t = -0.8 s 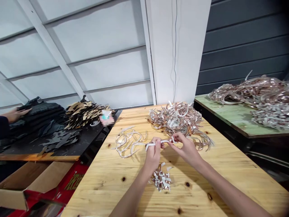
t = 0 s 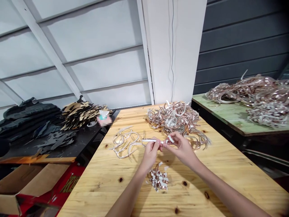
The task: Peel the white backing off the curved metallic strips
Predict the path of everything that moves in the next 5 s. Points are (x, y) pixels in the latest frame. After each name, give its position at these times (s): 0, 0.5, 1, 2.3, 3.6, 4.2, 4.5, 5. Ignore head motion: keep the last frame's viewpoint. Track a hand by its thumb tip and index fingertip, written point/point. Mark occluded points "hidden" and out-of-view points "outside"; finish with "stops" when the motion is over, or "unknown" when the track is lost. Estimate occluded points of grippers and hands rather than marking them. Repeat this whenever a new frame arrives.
curved metallic strip with white backing: (156, 142) (155, 142) (156, 141) (156, 144) (161, 151) (160, 149) (157, 146) (157, 140)
left hand: (160, 139)/(162, 148) (163, 142)/(161, 142) (163, 140)/(162, 147) (165, 142)/(164, 146) (165, 147)/(170, 144) (165, 146)/(169, 144) (165, 144)/(165, 144) (165, 140)/(164, 147)
right hand: (164, 145)/(168, 140) (166, 146)/(168, 141) (166, 144)/(169, 141) (165, 141)/(166, 147) (167, 142)/(169, 146) (167, 141)/(169, 145) (168, 140)/(170, 146) (166, 142)/(170, 148)

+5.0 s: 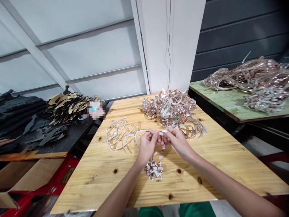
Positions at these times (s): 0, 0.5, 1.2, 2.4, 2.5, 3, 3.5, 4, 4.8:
curved metallic strip with white backing: (151, 132) (149, 134) (159, 136) (156, 134) (156, 134) (153, 132) (116, 128) hidden hidden
left hand: (159, 131)/(159, 138) (159, 134)/(158, 138) (158, 133)/(158, 139) (155, 132)/(157, 140) (155, 132)/(157, 140) (145, 128)/(150, 134) (117, 126)/(121, 128) (127, 126)/(128, 125) (144, 136)/(146, 138)
right hand: (160, 133)/(164, 140) (159, 134)/(160, 138) (159, 139)/(160, 143) (163, 138)/(164, 141) (163, 137)/(164, 140) (167, 130)/(165, 134) (151, 166)/(146, 169) (154, 183)/(143, 165) (162, 149)/(163, 142)

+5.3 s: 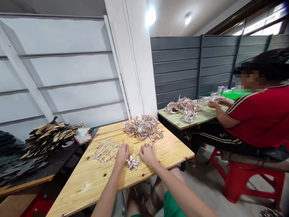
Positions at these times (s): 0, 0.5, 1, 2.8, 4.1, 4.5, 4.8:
right hand: (141, 151)/(142, 150) (142, 151)/(142, 149) (140, 149)/(141, 146) (128, 145)/(124, 142) (121, 143)/(118, 139) unknown

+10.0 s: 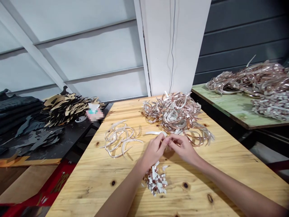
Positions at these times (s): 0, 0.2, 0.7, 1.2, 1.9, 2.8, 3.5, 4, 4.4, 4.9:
curved metallic strip with white backing: (160, 134) (161, 136) (167, 140) (167, 139) (164, 138) (167, 138) (169, 139) (169, 142) (170, 143) (168, 137)
left hand: (168, 139)/(166, 146) (166, 138)/(165, 147) (166, 138)/(169, 143) (164, 137)/(168, 141) (158, 134)/(163, 137) (166, 136)/(170, 143) (165, 137)/(169, 147) (170, 139)/(175, 154) (172, 139)/(177, 151) (166, 134)/(168, 143)
right hand: (166, 141)/(167, 146) (166, 141)/(169, 148) (170, 140)/(170, 146) (173, 138)/(174, 141) (174, 130)/(175, 140) (170, 134)/(174, 142) (175, 131)/(181, 139) (177, 131)/(183, 139) (183, 127)/(189, 135) (193, 122)/(197, 130)

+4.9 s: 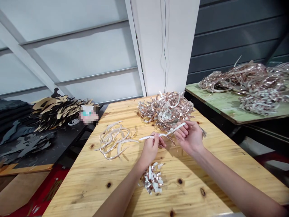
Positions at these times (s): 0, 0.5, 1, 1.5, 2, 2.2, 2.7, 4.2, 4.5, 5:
curved metallic strip with white backing: (163, 136) (153, 139) (153, 141) (153, 148) (156, 142) (156, 142) (152, 140) (156, 137) (156, 137) (153, 136)
left hand: (160, 133)/(163, 142) (152, 137)/(159, 140) (157, 137)/(158, 146) (160, 137)/(162, 147) (158, 136)/(162, 146) (157, 136)/(161, 147) (150, 135)/(156, 144) (162, 134)/(162, 147) (160, 134)/(164, 145) (153, 134)/(158, 141)
right hand: (185, 120)/(189, 128) (158, 138)/(163, 144) (161, 140)/(166, 145) (164, 138)/(167, 145) (168, 132)/(173, 138) (170, 130)/(176, 135) (161, 135)/(166, 139) (164, 132)/(170, 141) (169, 128)/(174, 136) (175, 123)/(169, 133)

